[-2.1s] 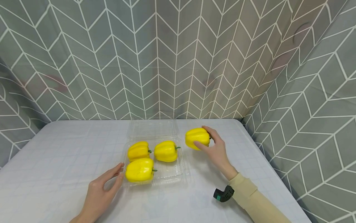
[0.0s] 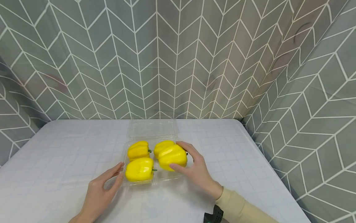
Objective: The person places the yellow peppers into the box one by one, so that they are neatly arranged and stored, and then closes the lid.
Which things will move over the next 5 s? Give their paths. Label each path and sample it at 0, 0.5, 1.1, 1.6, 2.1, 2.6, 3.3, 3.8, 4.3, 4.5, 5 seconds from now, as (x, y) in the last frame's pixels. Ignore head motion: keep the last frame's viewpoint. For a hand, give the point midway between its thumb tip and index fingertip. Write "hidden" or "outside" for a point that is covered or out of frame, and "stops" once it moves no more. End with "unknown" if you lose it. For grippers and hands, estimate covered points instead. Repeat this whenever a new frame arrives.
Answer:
yellow bell pepper: (172, 158) (169, 163) (168, 164) (169, 166) stops
right hand: (172, 155) (168, 160) (168, 160) (169, 163) (169, 166) (171, 164) (179, 142) (182, 138) stops

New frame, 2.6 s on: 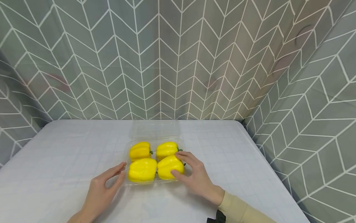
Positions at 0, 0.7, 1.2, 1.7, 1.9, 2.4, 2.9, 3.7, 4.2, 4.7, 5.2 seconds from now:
left hand: (122, 170) (126, 149) (127, 141) (125, 140) (125, 140) (126, 140) (126, 142) (120, 160) (122, 170) (127, 167) (126, 166)
right hand: (172, 165) (180, 143) (183, 139) (183, 138) (183, 138) (183, 138) (185, 139) (188, 161) (190, 168) (193, 166) (200, 164)

